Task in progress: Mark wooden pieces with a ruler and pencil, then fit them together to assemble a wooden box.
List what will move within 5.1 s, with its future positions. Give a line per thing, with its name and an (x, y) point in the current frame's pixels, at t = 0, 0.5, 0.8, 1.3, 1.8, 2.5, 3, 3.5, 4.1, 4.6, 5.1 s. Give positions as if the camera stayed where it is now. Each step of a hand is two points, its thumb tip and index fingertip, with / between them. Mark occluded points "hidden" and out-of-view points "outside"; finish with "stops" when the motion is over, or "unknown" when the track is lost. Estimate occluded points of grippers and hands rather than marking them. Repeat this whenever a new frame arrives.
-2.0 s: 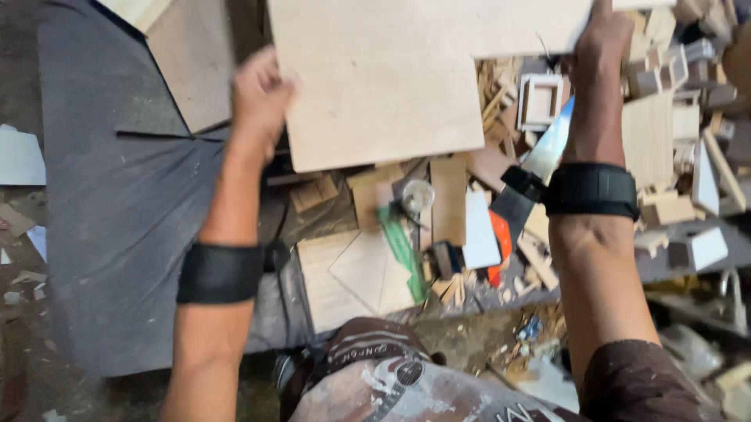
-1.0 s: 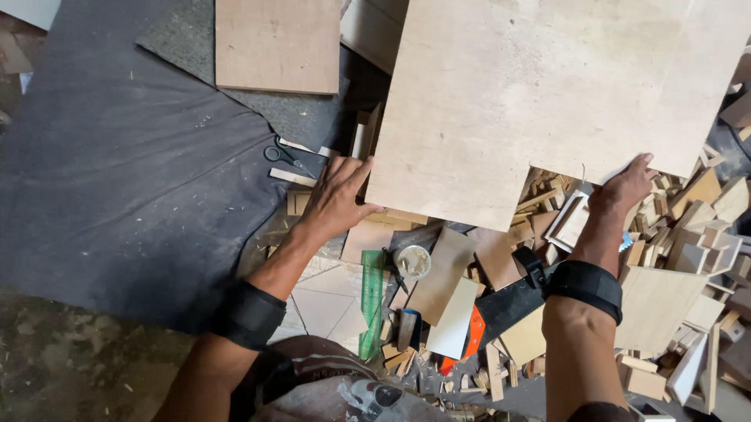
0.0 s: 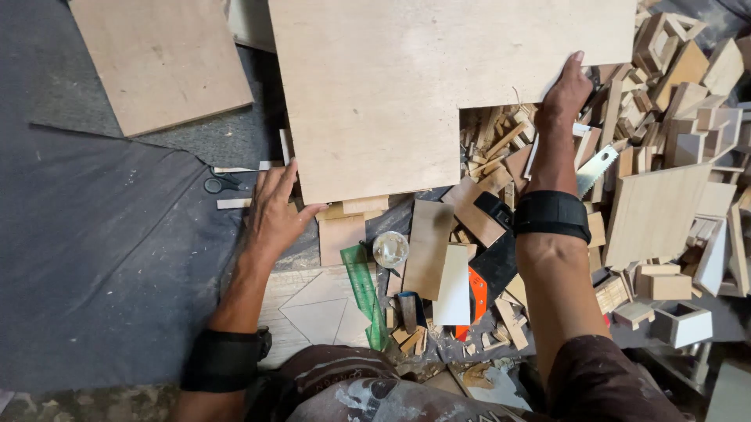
large notched plywood sheet: (446, 41) (433, 22) (430, 9) (405, 6) outside (362, 107) (87, 140) (75, 145) (91, 143) outside outside
small plywood panel with diagonal pencil lines: (326, 312) (326, 312) (326, 312) (326, 312) (326, 312) (326, 312) (326, 312) (385, 265) (367, 238) (382, 139) (356, 142)
left hand: (324, 210)/(293, 158) (332, 212)/(301, 165) (339, 217)/(309, 171) (342, 221)/(309, 177) (347, 216)/(313, 171) (250, 182)/(266, 153) (146, 257)/(137, 227) (163, 239)/(157, 219) (213, 245)/(219, 239) (245, 253)/(244, 252) (360, 138)/(361, 130)
right hand: (583, 52)/(557, 71) (589, 58)/(565, 64) (601, 45)/(585, 42) (604, 35)/(588, 31) (621, 16)/(595, 19) outside/(633, 5) (494, 146)/(483, 154) (376, 301)/(401, 256) (359, 266)/(400, 224) (433, 159)/(412, 105) (375, 186)/(412, 102)

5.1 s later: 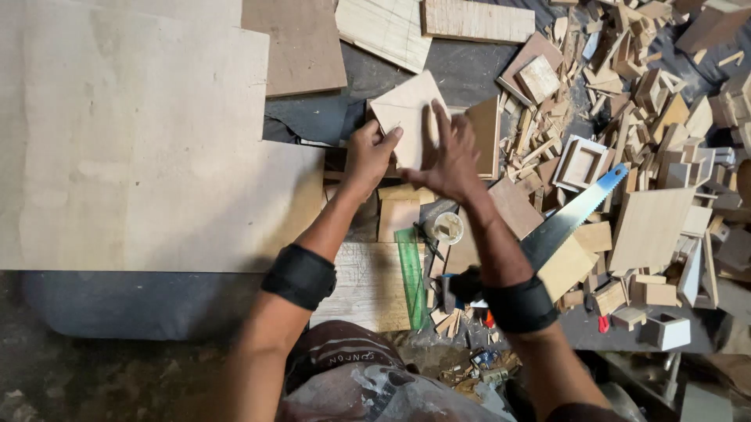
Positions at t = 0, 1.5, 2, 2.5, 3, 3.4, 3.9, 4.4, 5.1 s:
small plywood panel with diagonal pencil lines: (411, 117) (423, 133) (423, 134) (424, 135) (442, 127) (383, 155) (320, 175) (310, 173) (308, 172)
left hand: (396, 129)/(395, 125) (396, 152)/(391, 143) (396, 153)/(393, 146) (353, 158)/(350, 152) (262, 207)/(253, 189) (273, 215)/(262, 180) (259, 214)/(257, 180) stops
right hand: (403, 173)/(442, 104) (448, 134)/(445, 130) (447, 136)/(447, 130) (447, 137)/(446, 132) (466, 133)/(460, 129) (410, 159)/(409, 153) (344, 177)/(347, 173) (332, 176)/(335, 174) (330, 175)/(333, 174)

